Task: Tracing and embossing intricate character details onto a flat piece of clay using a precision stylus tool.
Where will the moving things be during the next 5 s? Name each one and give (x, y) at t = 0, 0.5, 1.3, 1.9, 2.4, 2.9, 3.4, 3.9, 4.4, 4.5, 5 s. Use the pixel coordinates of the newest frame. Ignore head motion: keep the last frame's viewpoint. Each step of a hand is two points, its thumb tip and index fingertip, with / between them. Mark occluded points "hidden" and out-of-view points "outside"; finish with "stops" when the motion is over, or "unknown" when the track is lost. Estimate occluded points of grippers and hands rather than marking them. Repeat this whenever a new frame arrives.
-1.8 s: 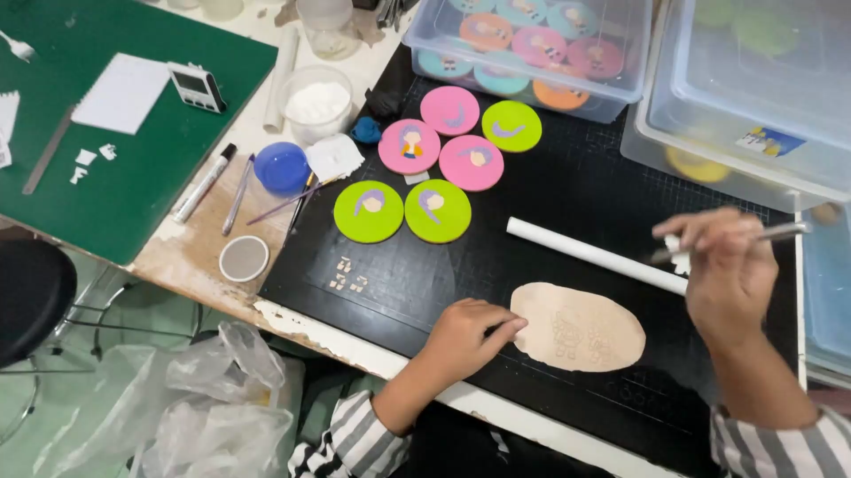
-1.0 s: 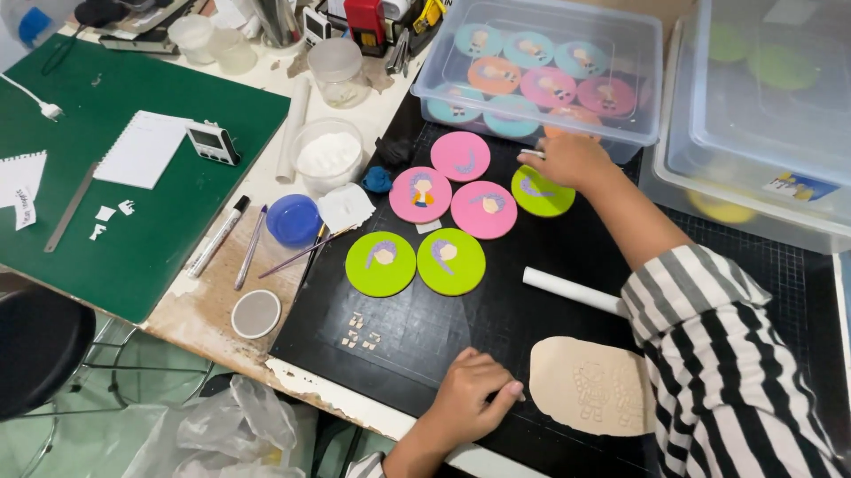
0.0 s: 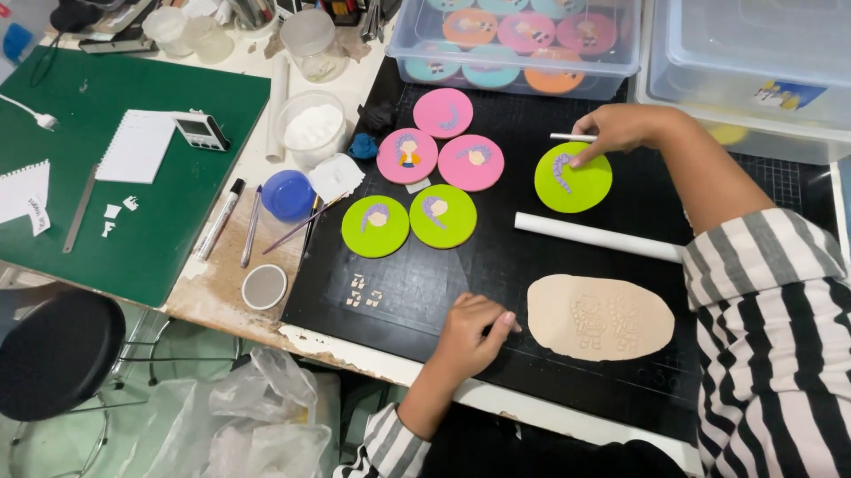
green disc with purple braid: (573, 177) (544, 190) (484, 287) stops
silver craft knife: (585, 138) (583, 145) (523, 245) (677, 281) (673, 278) (672, 287) (671, 286) (670, 286) (669, 282) (668, 282) (664, 277)
left hand: (514, 308)/(506, 337) (481, 310)/(492, 310) (493, 324)/(455, 263) (492, 323)/(461, 267) (535, 341)/(536, 308) (545, 355)/(530, 354) (546, 349)/(517, 361) (545, 351)/(515, 363) (559, 351)/(543, 352) (566, 347)/(554, 346) (579, 324)/(579, 311)
right hand: (568, 164)/(574, 150) (551, 175)/(556, 159) (496, 248)/(505, 243) (659, 274)/(664, 276) (648, 281)/(666, 270) (644, 289)/(659, 279) (642, 290)/(656, 277) (645, 290)/(655, 276) (647, 286)/(658, 271) (646, 287)/(657, 270) (645, 282)/(656, 264)

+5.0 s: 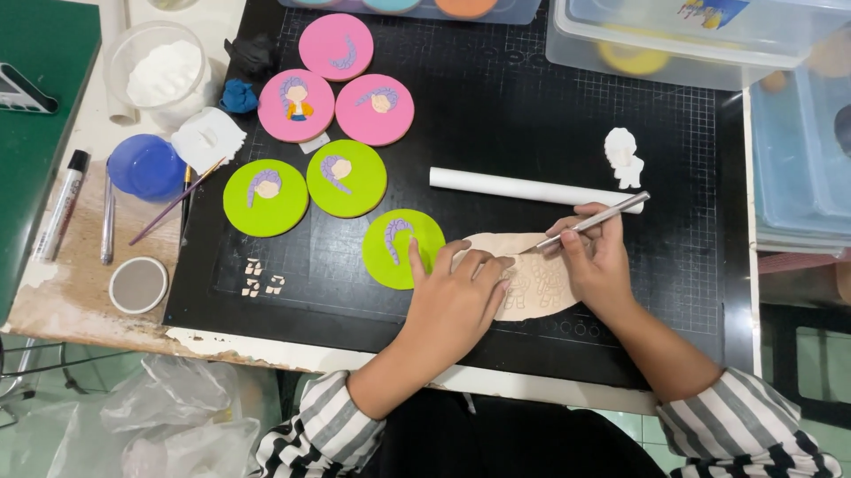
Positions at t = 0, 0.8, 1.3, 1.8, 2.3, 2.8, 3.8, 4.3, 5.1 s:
green disc with purple braid: (403, 248) (403, 248) (403, 248) (403, 248) (403, 248) (407, 269) stops
silver craft knife: (586, 223) (563, 203) (563, 202) (567, 204) (559, 204) (446, 214) (475, 277) (483, 273) (502, 258)
small beige clay face cutout: (513, 255) (513, 255) (513, 255) (514, 260) (507, 266) (408, 285) (416, 288) (421, 285) (430, 280)
left hand: (502, 285)/(503, 269) (488, 281)/(510, 271) (490, 282)/(513, 267) (492, 284)/(516, 263) (435, 288)/(389, 231) (423, 312)/(382, 251) (417, 300)/(412, 284) (427, 277)/(441, 269) (428, 313)/(414, 293)
right hand: (568, 230)/(580, 210) (551, 212)/(550, 190) (548, 215)/(546, 192) (552, 214)/(550, 191) (551, 207)/(544, 190) (434, 224)/(436, 200) (454, 270)/(445, 260) (463, 264)/(454, 256) (474, 262)/(461, 249)

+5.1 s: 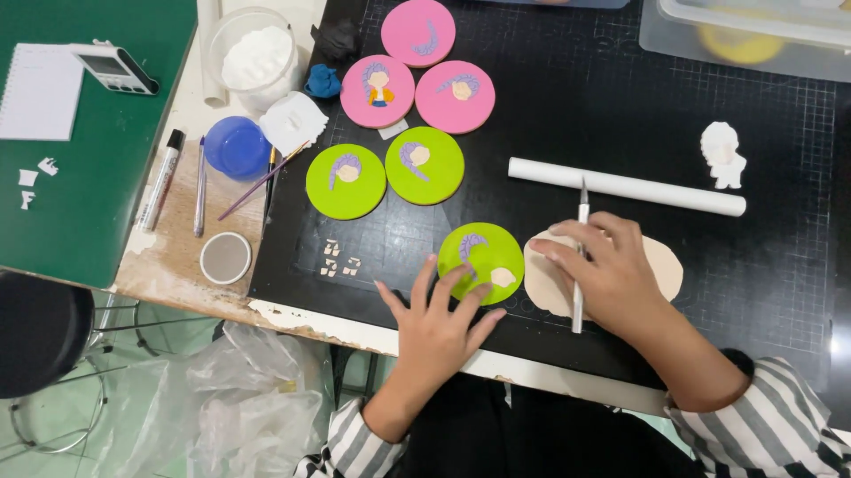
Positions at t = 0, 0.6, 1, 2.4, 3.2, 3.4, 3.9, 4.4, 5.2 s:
green disc with purple braid: (481, 263) (479, 264) (481, 265) (483, 299) stops
silver craft knife: (581, 258) (556, 277) (554, 280) (535, 302) (542, 303) (535, 305) (526, 303) (523, 302) (541, 300)
small beige clay face cutout: (503, 276) (503, 276) (501, 276) (486, 296) stops
left hand: (499, 309)/(486, 288) (502, 315)/(490, 285) (498, 302)/(464, 249) (508, 351)/(465, 273) (507, 352)/(468, 277) (506, 351)/(467, 278) (507, 348)/(467, 279) stops
right hand: (549, 261)/(537, 247) (526, 281)/(527, 270) (524, 285)/(523, 273) (498, 312)/(500, 290) (502, 311)/(505, 292) (497, 314)/(499, 294) (492, 312)/(479, 289) (485, 308)/(488, 287) (501, 308)/(507, 284)

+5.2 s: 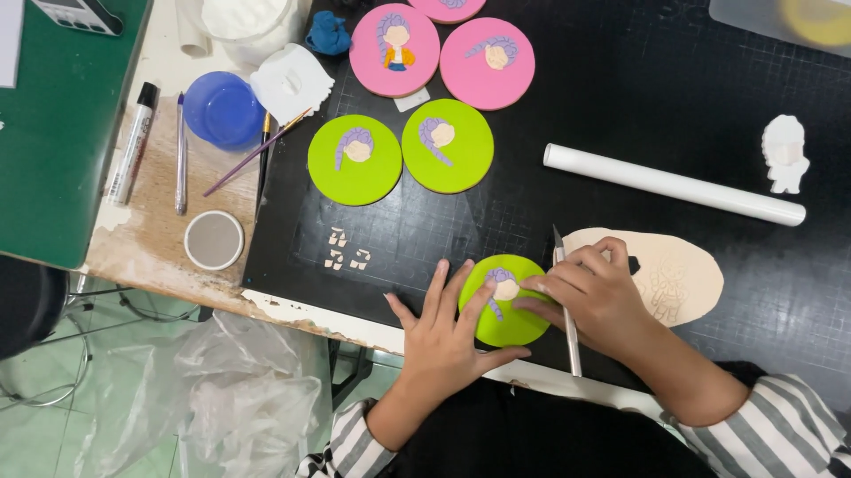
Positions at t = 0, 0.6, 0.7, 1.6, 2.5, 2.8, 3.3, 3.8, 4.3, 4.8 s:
green disc with purple braid: (505, 300) (506, 300) (506, 300) (507, 300) (505, 301) (507, 300) (508, 300) (504, 288) (574, 252) (619, 96)
silver craft knife: (566, 303) (571, 306) (565, 305) (560, 306) (565, 304) (572, 304) (570, 314) (808, 337) outside (794, 339)
small beige clay face cutout: (507, 289) (506, 290) (506, 291) (503, 290) (501, 285) (502, 282) (500, 278) (622, 84) stops
left hand: (526, 356)/(493, 283) (526, 353)/(488, 304) (526, 356)/(499, 289) (525, 353)/(488, 288) (525, 347)/(496, 284) (523, 346)/(500, 289) (525, 345)/(501, 293) (523, 345)/(506, 259) (586, 306)/(606, 207) (633, 143)/(659, 40)
right hand: (521, 307)/(530, 283) (523, 314)/(525, 286) (524, 315)/(521, 286) (525, 325)/(510, 286) (523, 322)/(521, 283) (525, 323)/(523, 280) (523, 335)/(524, 301) (825, 322)/(781, 281) outside/(850, 316) (752, 309)/(784, 314)

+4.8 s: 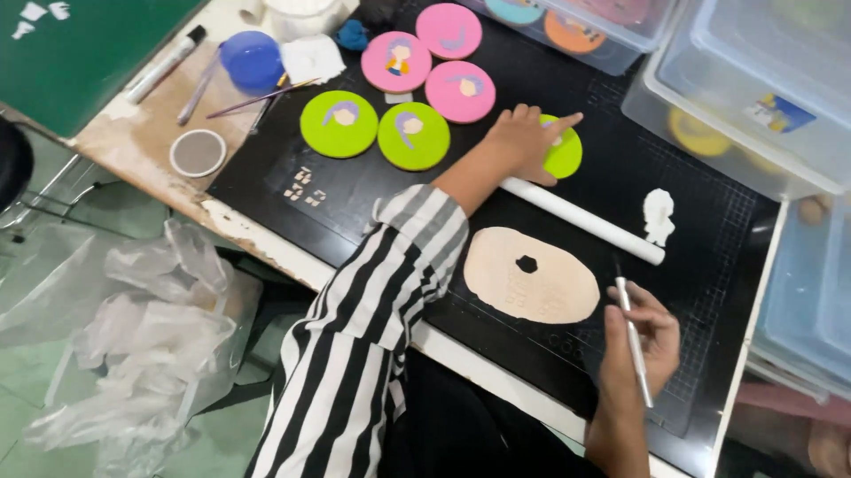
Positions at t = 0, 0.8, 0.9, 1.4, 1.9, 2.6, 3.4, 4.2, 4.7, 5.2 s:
silver craft knife: (633, 335) (604, 321) (608, 311) (600, 320) (596, 338) (611, 308) (612, 298) (608, 303) (598, 302) (595, 301)
left hand: (556, 184)/(582, 113) (495, 346)/(501, 334) (502, 344)/(507, 329) (508, 336)/(512, 309) (510, 329)/(513, 303) (503, 335)/(511, 311) (506, 345)/(504, 324) (512, 350)/(520, 324) stops
right hand: (609, 309)/(628, 312) (561, 311)/(590, 307) (566, 305)/(593, 298) (562, 310)/(577, 309) (557, 314)/(579, 320) (587, 301)/(607, 291) (599, 294)/(612, 291) (571, 303)/(586, 294) (563, 303)/(577, 293) (561, 302)/(576, 292)

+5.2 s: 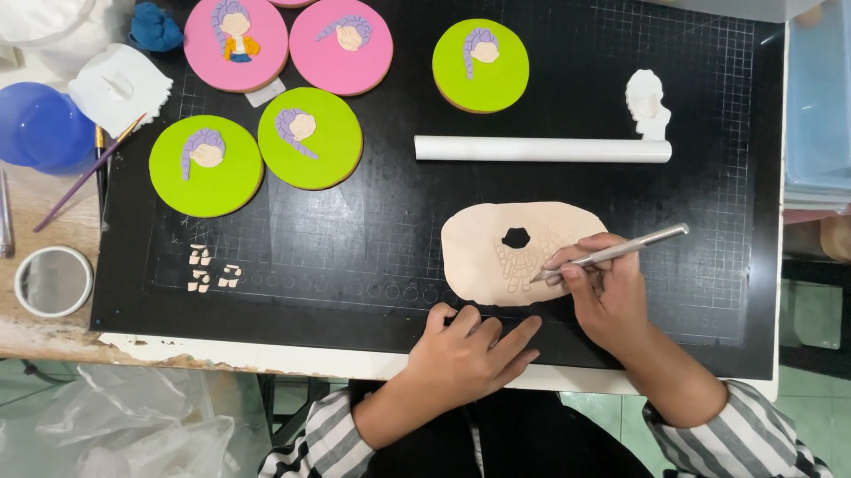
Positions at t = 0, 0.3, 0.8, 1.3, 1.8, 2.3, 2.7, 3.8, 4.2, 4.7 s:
silver craft knife: (609, 254) (612, 251) (623, 250) (620, 325) (613, 329) (613, 327) (618, 323) (582, 276) (580, 279) (579, 263)
right hand: (569, 268)/(583, 250) (570, 265)/(583, 246) (578, 262)/(594, 243) (565, 306)/(586, 322) (561, 308)/(584, 321) (563, 303)/(587, 322) (567, 300)/(591, 318) (537, 285)/(552, 251) (535, 286)/(553, 248) (531, 282)/(551, 238)

